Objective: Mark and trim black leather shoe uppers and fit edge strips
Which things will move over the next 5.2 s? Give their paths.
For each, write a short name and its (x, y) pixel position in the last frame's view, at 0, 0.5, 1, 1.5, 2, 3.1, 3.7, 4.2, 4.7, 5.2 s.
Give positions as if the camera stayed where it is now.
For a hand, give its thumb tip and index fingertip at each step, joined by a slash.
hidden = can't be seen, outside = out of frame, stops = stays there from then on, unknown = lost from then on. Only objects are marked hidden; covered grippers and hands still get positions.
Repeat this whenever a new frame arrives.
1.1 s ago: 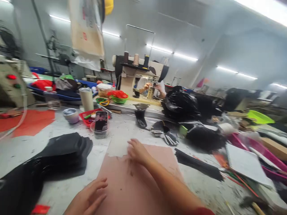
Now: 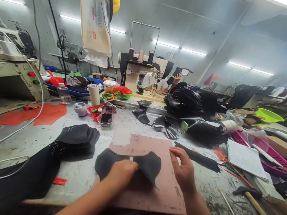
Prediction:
translucent white reinforcement patch: (121, 138) (124, 137) (119, 133) (116, 135) (107, 131) (132, 138) (119, 139) (102, 139) (101, 150) (101, 150)
translucent white reinforcement patch: hidden hidden hidden hidden hidden (135, 135) (150, 130) (147, 132) (136, 140) (140, 144)
translucent white spare patch: hidden hidden (123, 135) (124, 137) (132, 133) hidden (132, 133) stops
left hand: (132, 166)/(136, 164) (121, 144)/(123, 144) (124, 136)/(122, 136) (112, 133)/(110, 135) (105, 130)/(101, 132) (135, 134)/(134, 135) (116, 136)/(113, 139) (95, 140)/(96, 142) (97, 148)/(95, 149) (108, 138)/(108, 140)
right hand: (171, 155)/(167, 153) (131, 136)/(128, 130) (126, 139)/(124, 130) (129, 138)/(128, 138) (137, 133)/(135, 129) (137, 132)/(137, 136) (155, 130)/(157, 133) (152, 131)/(153, 134) (142, 138)/(144, 142) (146, 141)/(146, 144)

